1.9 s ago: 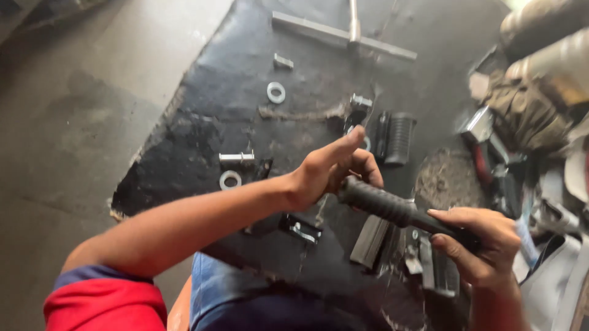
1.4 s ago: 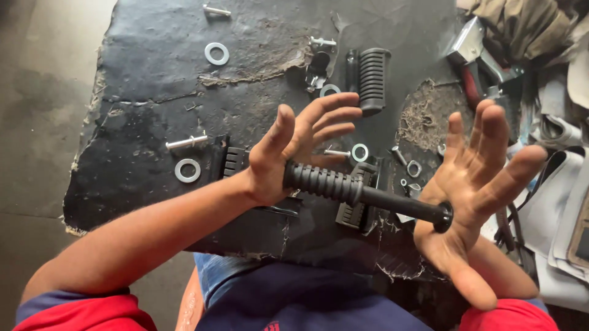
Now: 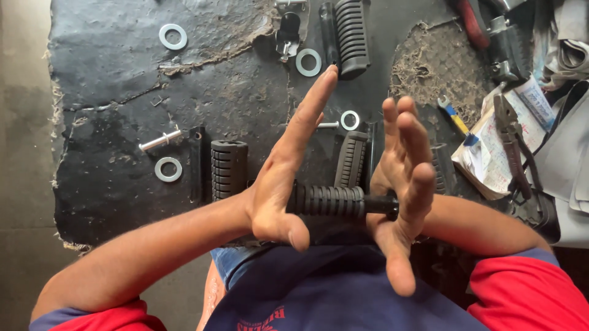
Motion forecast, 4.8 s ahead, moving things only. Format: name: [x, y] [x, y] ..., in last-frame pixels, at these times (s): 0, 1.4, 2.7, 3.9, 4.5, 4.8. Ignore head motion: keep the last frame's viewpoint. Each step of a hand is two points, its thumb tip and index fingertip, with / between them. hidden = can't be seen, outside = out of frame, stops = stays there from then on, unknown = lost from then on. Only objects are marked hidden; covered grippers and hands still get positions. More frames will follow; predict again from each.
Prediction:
black ribbed rubber footpeg with metal tube: [341, 201] [339, 168] [328, 166] [308, 112] [314, 117] [315, 116]
left hand: [292, 245]/[322, 74] [356, 169]/[347, 148] [353, 174]/[342, 155] [329, 183]/[335, 83] [343, 155]/[333, 79] [341, 158]/[331, 78]
right hand: [418, 295]/[434, 159] [416, 217]/[370, 164] [417, 181]/[374, 193] [283, 128]/[285, 76] [303, 151]/[290, 96] [302, 151]/[288, 99]

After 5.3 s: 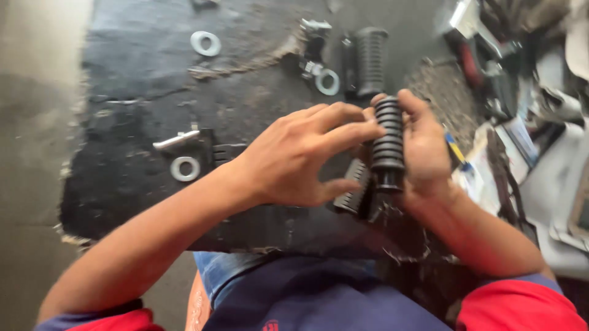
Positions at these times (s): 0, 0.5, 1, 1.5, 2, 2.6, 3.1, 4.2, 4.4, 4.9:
black ribbed rubber footpeg with metal tube: [387, 143] [374, 164] [379, 151] [317, 127] [316, 109] [322, 124] [321, 116] [303, 112] [302, 114] [292, 77]
left hand: [351, 190]/[382, 130] [351, 176]/[357, 153] [331, 168]/[353, 135] [346, 170]/[341, 95] [337, 120]/[348, 84] [330, 127]/[338, 84] [326, 127]/[326, 88] [316, 85]/[310, 96] [315, 66]/[309, 89] [306, 66]/[299, 54]
right hand: [409, 92]/[380, 102] [395, 114]/[362, 139] [410, 126]/[388, 109] [295, 149]/[296, 115] [299, 138]/[299, 89] [308, 154]/[292, 114] [295, 119]/[274, 97] [301, 133]/[290, 119] [290, 107]/[287, 106] [291, 102]/[284, 83]

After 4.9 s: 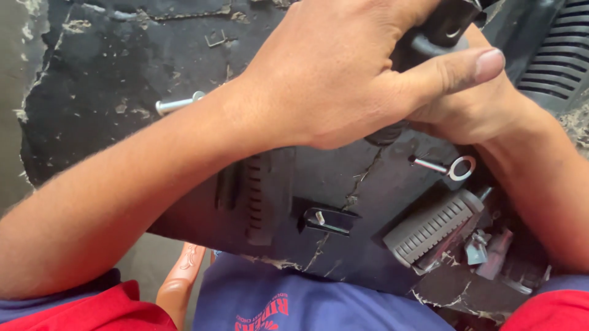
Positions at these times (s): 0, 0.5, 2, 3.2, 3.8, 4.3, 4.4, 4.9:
black ribbed rubber footpeg with metal tube: [414, 60] [416, 75] [418, 136] outside outside outside outside outside
left hand: [469, 69]/[453, 17] [488, 13]/[421, 39] [425, 166]/[468, 145] unknown
right hand: [390, 100]/[388, 52] [399, 87]/[373, 69] [388, 165]/[364, 115] outside outside outside outside outside

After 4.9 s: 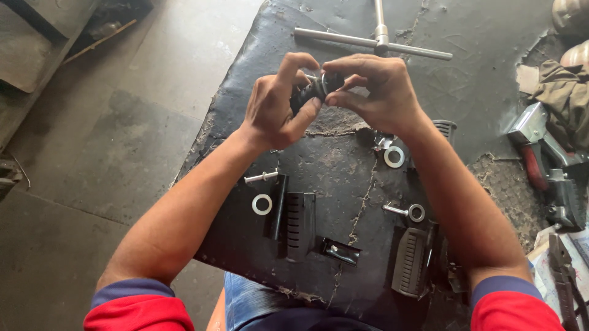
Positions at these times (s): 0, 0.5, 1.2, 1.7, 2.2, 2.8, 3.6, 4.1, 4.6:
black ribbed rubber footpeg with metal tube: [311, 91] [273, 54] [297, 70] [286, 93] [299, 120] [543, 300] hidden hidden outside
silver flat washer: [321, 86] [279, 38] [302, 64] [302, 82] [302, 100] [536, 254] hidden hidden outside
short silver bolt: [308, 77] [308, 77] [316, 69] [317, 84] [325, 128] outside hidden outside outside
dark metal pliers: [568, 279] [568, 279] [568, 279] [568, 279] [560, 279] outside hidden outside outside
left hand: [314, 102]/[311, 64] [275, 43]/[268, 30] [317, 84]/[295, 49] [307, 88]/[300, 86] [321, 123]/[310, 96] outside/[518, 200] unknown
right hand: [328, 100]/[326, 66] [329, 76]/[324, 57] [327, 72]/[325, 65] [456, 146]/[462, 126] [549, 288]/[574, 290] outside unknown

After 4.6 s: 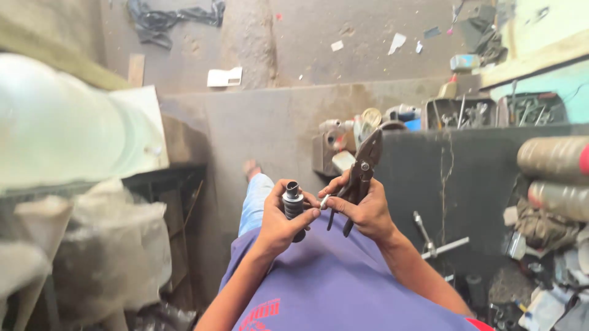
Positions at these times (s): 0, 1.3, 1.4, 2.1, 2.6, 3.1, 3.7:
black ribbed rubber footpeg with metal tube: [294, 210] outside outside outside outside hidden hidden
silver flat washer: [293, 197] outside outside outside hidden hidden hidden
short silver bolt: [325, 200] outside outside outside hidden hidden hidden
dark metal pliers: [359, 177] outside outside outside outside outside outside
left hand: [317, 211]/[301, 193] outside outside outside outside outside outside
right hand: [330, 201]/[339, 184] outside outside outside outside outside outside

